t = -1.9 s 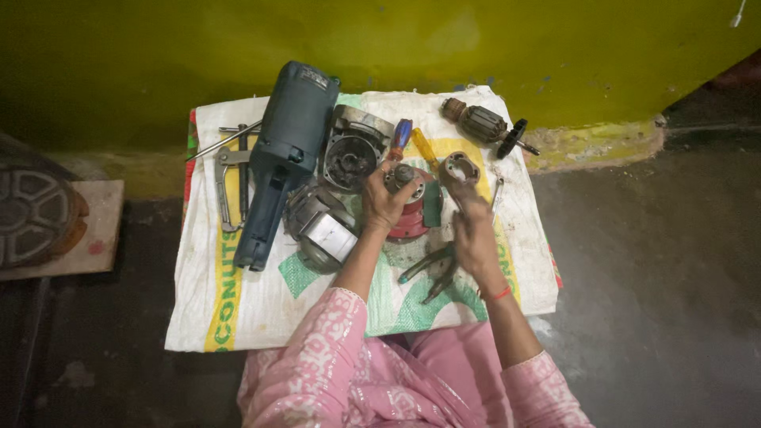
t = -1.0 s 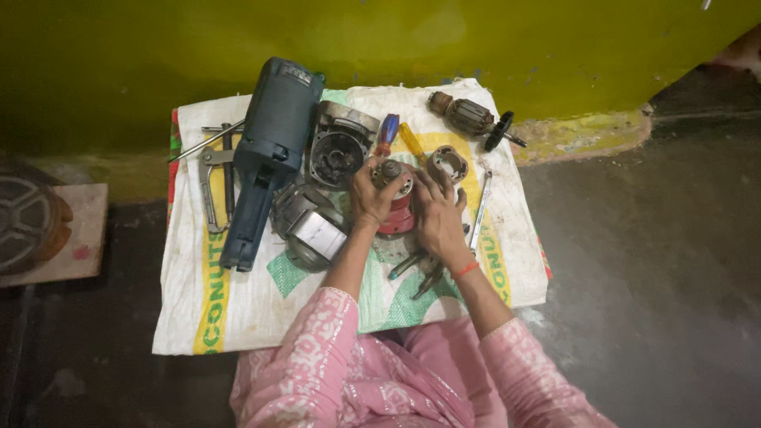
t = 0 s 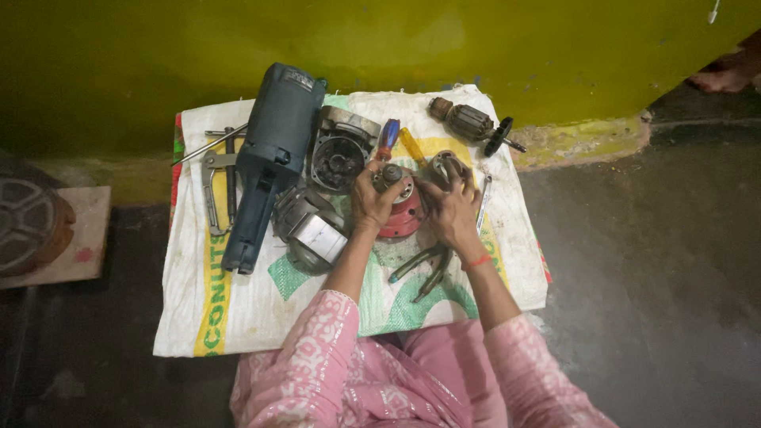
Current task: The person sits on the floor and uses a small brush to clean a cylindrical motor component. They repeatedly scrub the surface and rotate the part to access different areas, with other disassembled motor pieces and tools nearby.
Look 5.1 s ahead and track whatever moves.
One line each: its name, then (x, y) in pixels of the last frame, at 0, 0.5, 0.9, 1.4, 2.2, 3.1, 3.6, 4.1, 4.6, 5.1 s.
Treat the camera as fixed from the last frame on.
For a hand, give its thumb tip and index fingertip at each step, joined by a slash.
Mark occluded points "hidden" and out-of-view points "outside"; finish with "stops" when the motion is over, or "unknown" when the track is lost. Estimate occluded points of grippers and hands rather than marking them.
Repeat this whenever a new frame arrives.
right hand: (424, 204)/(417, 182) (420, 191)/(414, 173) (427, 195)/(415, 175) (425, 198)/(418, 180) (420, 203)/(417, 176) (418, 214)/(421, 184) (405, 228)/(420, 183) (414, 211)/(419, 178) (419, 216)/(416, 183) (432, 216)/(432, 186)

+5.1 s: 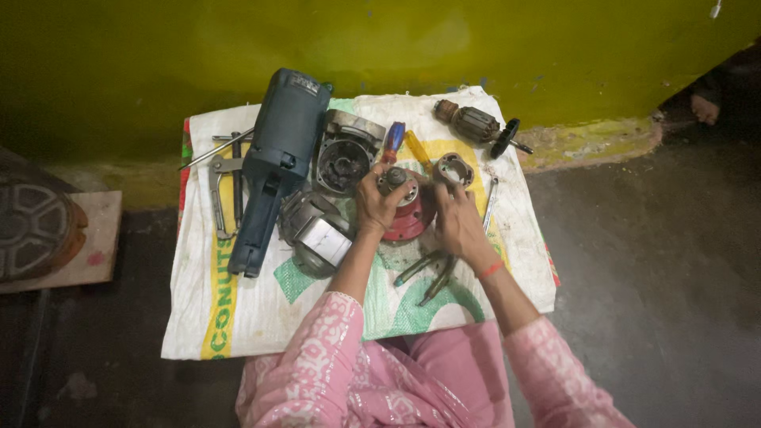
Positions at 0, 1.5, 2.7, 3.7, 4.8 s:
small dark scrubbing brush: hidden hidden (429, 221) (441, 209) (432, 216)
left hand: (410, 183)/(399, 176) (410, 181)/(399, 175) (408, 183)/(392, 172) (411, 220)/(410, 166) (420, 193)/(413, 181)
right hand: (434, 218)/(434, 188) (430, 230)/(433, 191) (433, 255)/(426, 218) (435, 216)/(430, 198) (431, 242)/(423, 215)

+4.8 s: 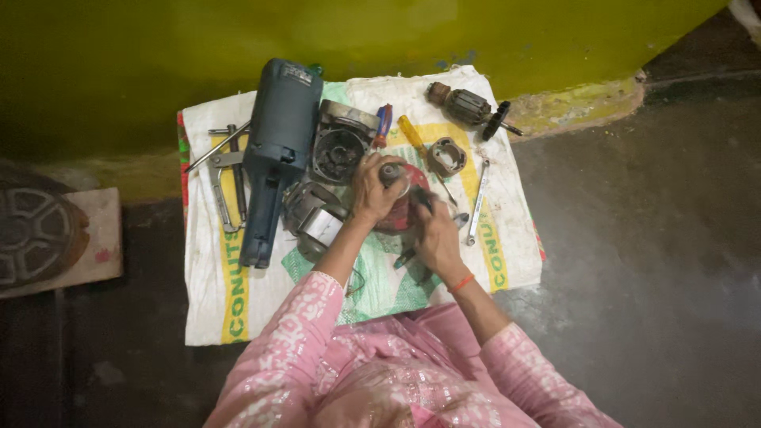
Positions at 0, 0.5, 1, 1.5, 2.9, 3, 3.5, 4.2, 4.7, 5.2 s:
small dark scrubbing brush: (422, 197) (417, 191) (415, 188) (416, 188) (417, 185) (419, 183) (411, 182) (411, 201) (412, 194) (421, 193)
right hand: (422, 222)/(413, 197) (413, 222)/(410, 189) (414, 210)/(411, 194) (414, 208)/(409, 191) (416, 204)/(411, 189) (416, 196)/(410, 181) (416, 200)/(407, 181) (413, 226)/(403, 198) (414, 217)/(406, 190) (423, 212)/(415, 189)

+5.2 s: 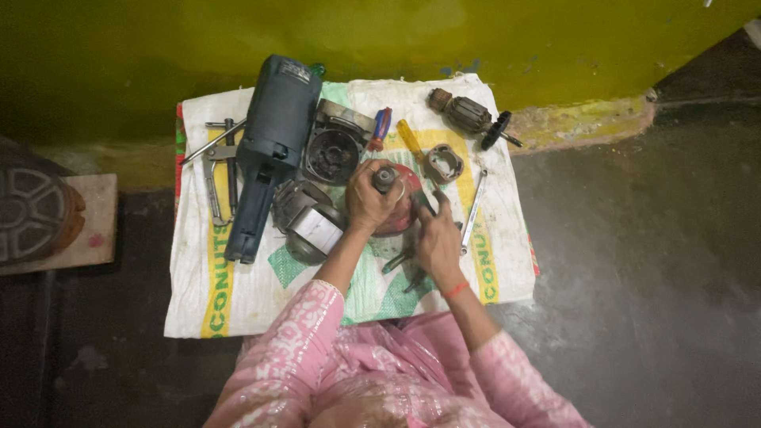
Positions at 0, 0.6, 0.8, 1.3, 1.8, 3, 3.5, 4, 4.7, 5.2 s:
small dark scrubbing brush: (421, 202) (419, 203) (418, 182) (418, 184) (421, 188) (417, 177) (446, 198) (440, 194) (413, 185) (425, 188)
right hand: (422, 221)/(415, 197) (418, 231)/(414, 205) (416, 193)/(408, 182) (416, 198)/(408, 182) (420, 208)/(413, 194) (419, 191)/(411, 178) (444, 208)/(439, 200) (435, 199)/(432, 194) (414, 202)/(408, 186) (412, 206)/(406, 184)

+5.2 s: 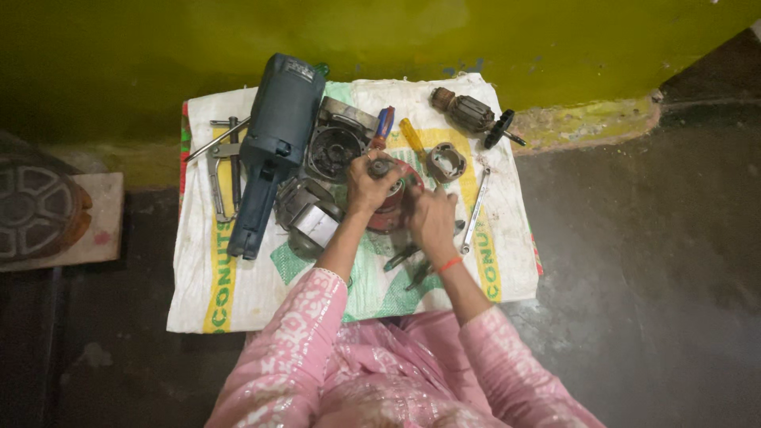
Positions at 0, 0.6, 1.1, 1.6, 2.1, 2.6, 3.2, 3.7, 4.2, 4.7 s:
small dark scrubbing brush: (427, 184) (413, 172) (412, 172) (413, 176) (412, 173) (416, 171) (412, 171) (414, 177) (407, 209) (413, 205)
right hand: (414, 202)/(408, 180) (415, 198)/(406, 175) (414, 197)/(409, 177) (411, 201)/(407, 187) (414, 197)/(405, 177) (417, 188)/(412, 185) (413, 182)/(406, 175) (416, 193)/(410, 183) (424, 242)/(413, 221) (431, 214)/(422, 199)

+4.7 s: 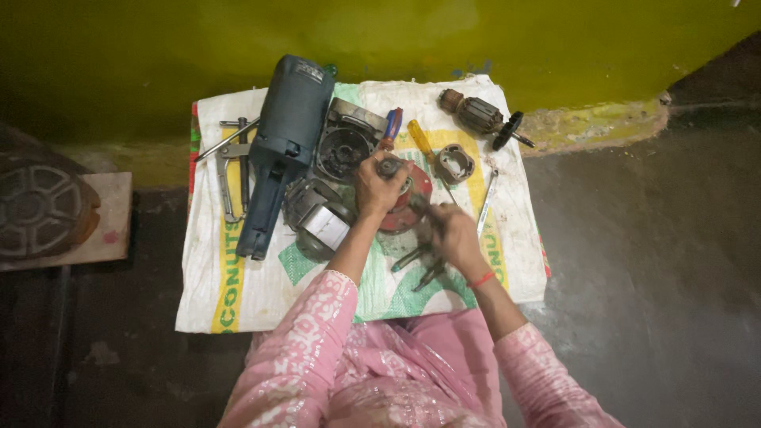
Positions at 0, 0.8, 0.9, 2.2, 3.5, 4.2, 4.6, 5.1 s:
small dark scrubbing brush: (420, 206) (421, 179) (437, 171) (425, 186) (424, 169) (423, 173) stops
right hand: (438, 216)/(429, 200) (434, 191)/(424, 179) (438, 184)/(426, 171) (422, 189)/(421, 179) (418, 176)/(416, 169) stops

